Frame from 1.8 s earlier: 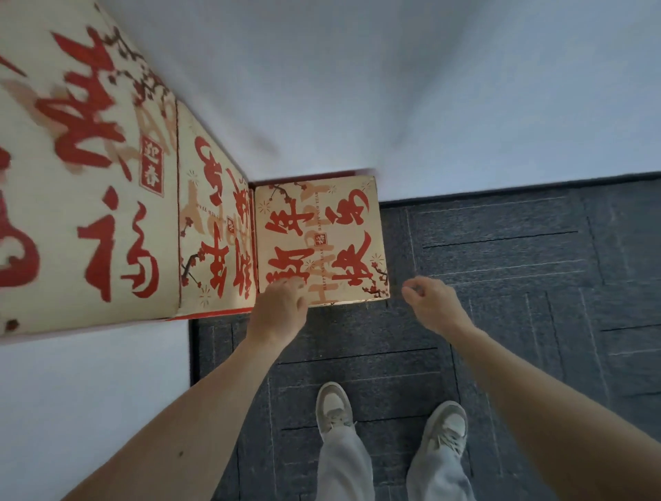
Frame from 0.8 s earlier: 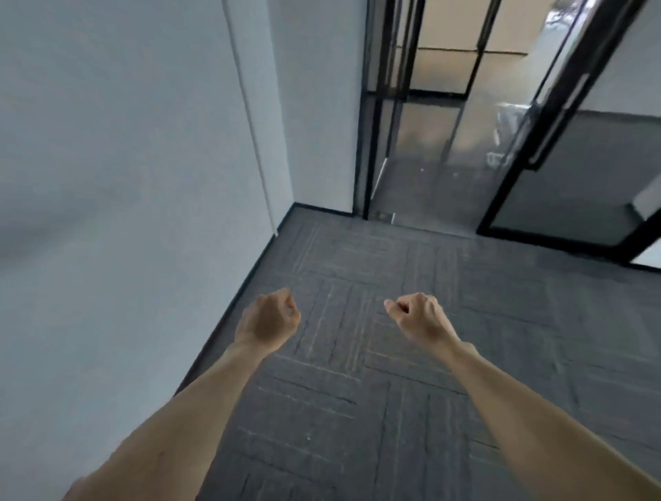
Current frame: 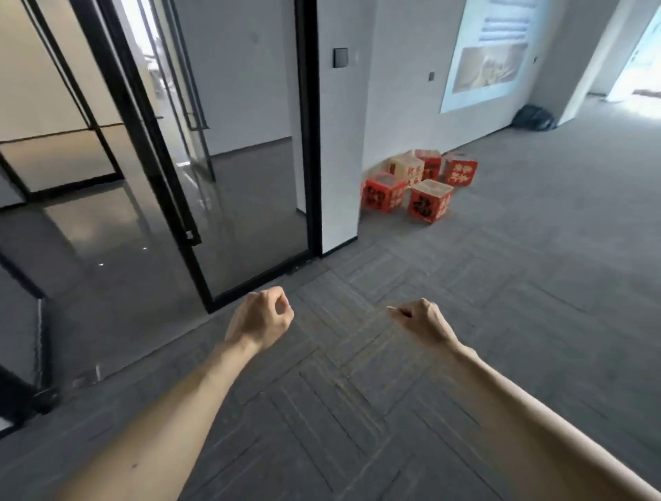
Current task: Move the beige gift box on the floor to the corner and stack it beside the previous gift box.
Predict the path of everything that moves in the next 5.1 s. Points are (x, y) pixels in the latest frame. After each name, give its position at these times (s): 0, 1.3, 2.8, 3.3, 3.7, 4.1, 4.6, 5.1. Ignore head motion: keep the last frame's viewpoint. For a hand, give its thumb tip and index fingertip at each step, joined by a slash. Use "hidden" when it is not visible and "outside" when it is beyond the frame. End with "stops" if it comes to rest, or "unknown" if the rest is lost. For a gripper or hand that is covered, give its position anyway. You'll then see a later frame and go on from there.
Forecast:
beige gift box with red calligraphy: hidden (341, 170) (341, 170) (341, 170) (336, 169) (337, 174) (347, 161) (363, 141)
left hand: (288, 309)/(285, 314) (424, 152)/(422, 153) (368, 126)/(368, 128) (345, 136)/(342, 138) (338, 154)/(332, 154) (337, 158)/(331, 163) (345, 141)/(339, 145) (367, 119)/(361, 123)
right hand: (391, 309)/(414, 321) (468, 152)/(475, 159) (384, 116)/(389, 114) (357, 132)/(359, 133) (350, 149)/(348, 151) (347, 151)/(346, 151) (355, 136)/(356, 139) (374, 116)/(373, 119)

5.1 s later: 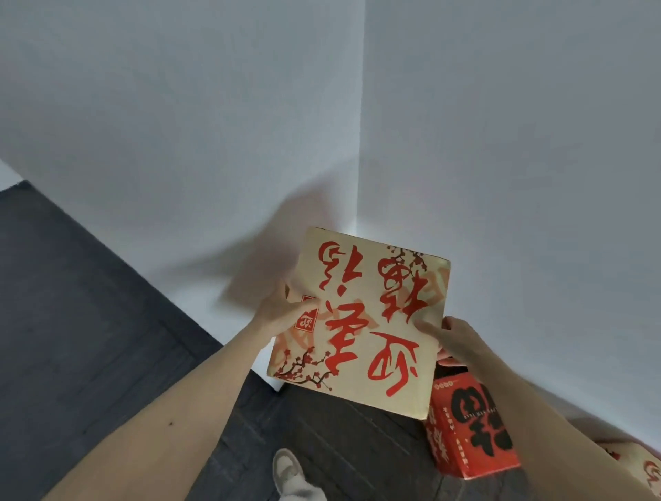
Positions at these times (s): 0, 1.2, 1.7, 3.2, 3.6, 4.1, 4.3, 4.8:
beige gift box with red calligraphy: (362, 322) outside outside outside outside outside outside outside
left hand: (321, 303)/(298, 289) outside outside outside outside outside outside outside
right hand: (415, 321)/(425, 325) outside outside outside outside outside outside outside

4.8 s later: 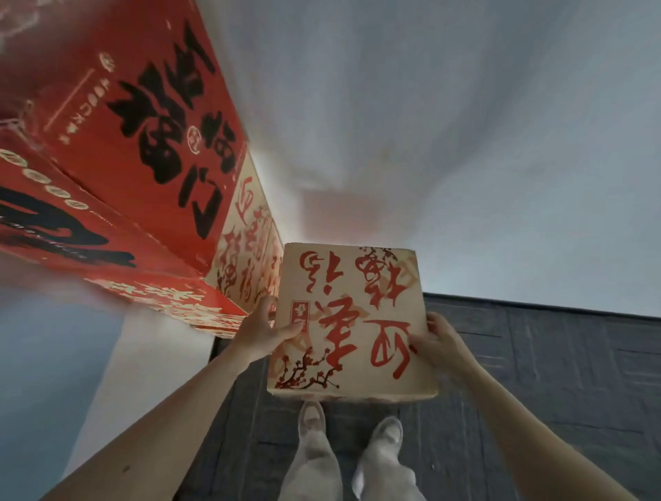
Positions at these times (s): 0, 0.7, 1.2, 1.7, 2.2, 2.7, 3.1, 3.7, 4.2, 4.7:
beige gift box with red calligraphy: (351, 320) (332, 295) (328, 290) (318, 274) (318, 274) (318, 280) (318, 280) hidden hidden hidden
left hand: (304, 323)/(284, 301) (293, 297)/(282, 280) (304, 336)/(307, 304) (287, 317)/(296, 290) (288, 317)/(298, 289) (331, 307)/(335, 290) (541, 388)/(532, 385) unknown
right hand: (405, 334)/(418, 317) (372, 306)/(380, 293) (371, 299)/(369, 289) (362, 280)/(357, 274) (364, 283)/(359, 276) (405, 308)/(400, 305) (656, 473)/(634, 467) unknown

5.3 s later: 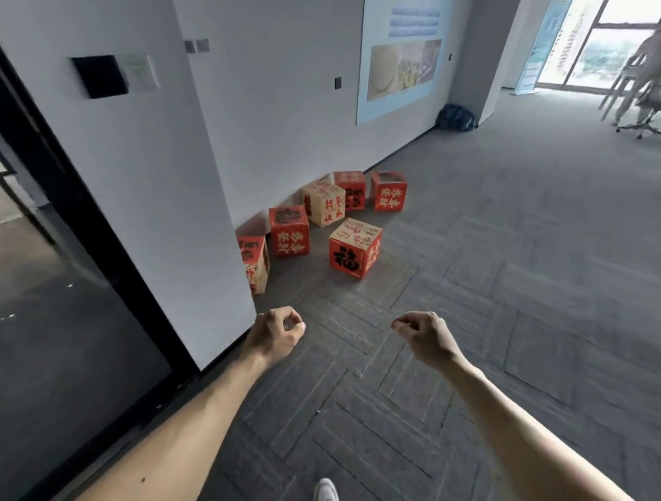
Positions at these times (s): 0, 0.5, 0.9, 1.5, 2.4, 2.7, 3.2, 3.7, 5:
beige-topped gift box with red sides: (355, 247) (355, 247) (355, 247) (355, 247) (357, 251) (356, 252) (356, 209) (329, 136) (310, 129)
left hand: (303, 324)/(299, 333) (328, 224)/(326, 227) (337, 185)/(335, 188) (338, 179)/(338, 181) (344, 224)/(339, 224) (344, 225)/(338, 225) (339, 181)/(338, 183) (314, 111)/(309, 114) (352, 96)/(351, 104)
right hand: (398, 325)/(390, 329) (380, 221)/(376, 222) (377, 186)/(374, 189) (373, 181)/(370, 184) (370, 234)/(376, 238) (369, 236)/(372, 237) (370, 188)/(375, 189) (348, 116)/(351, 113) (329, 92)/(317, 86)

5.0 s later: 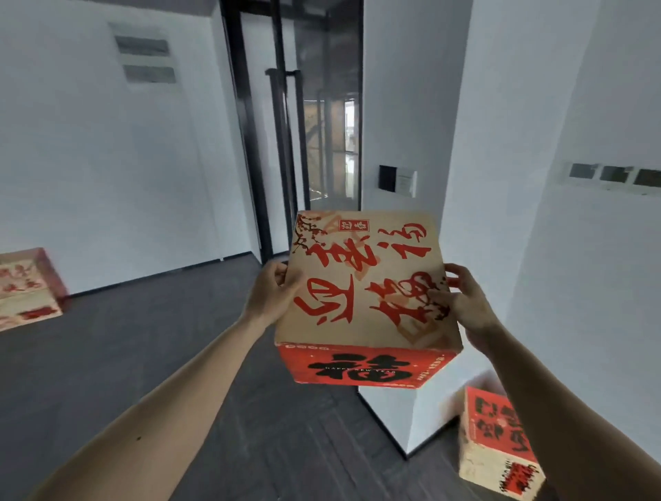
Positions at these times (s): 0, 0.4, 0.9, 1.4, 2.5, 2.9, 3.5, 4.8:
beige-topped gift box with red sides: (366, 294) (87, 309) outside outside outside outside outside outside
left hand: (306, 272)/(296, 276) (27, 311)/(13, 313) outside outside outside outside outside outside
right hand: (430, 289)/(436, 270) (184, 301)/(193, 277) (20, 278)/(29, 259) outside (7, 200)/(9, 195) (3, 196)/(5, 192) (16, 199)/(18, 196) (11, 221)/(16, 222)

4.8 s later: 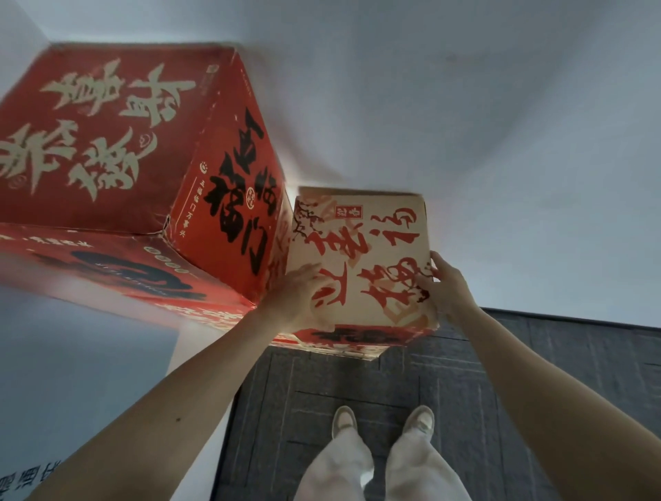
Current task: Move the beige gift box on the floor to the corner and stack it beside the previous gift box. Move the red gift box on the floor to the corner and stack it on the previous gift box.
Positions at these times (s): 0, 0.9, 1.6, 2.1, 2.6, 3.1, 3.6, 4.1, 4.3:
beige-topped gift box with red sides: (359, 264) (341, 260) (401, 314) hidden hidden hidden hidden hidden hidden
left hand: (333, 324)/(331, 278) (322, 311)/(314, 283) outside unknown
right hand: (417, 269)/(421, 254) (403, 259)/(406, 246) outside unknown

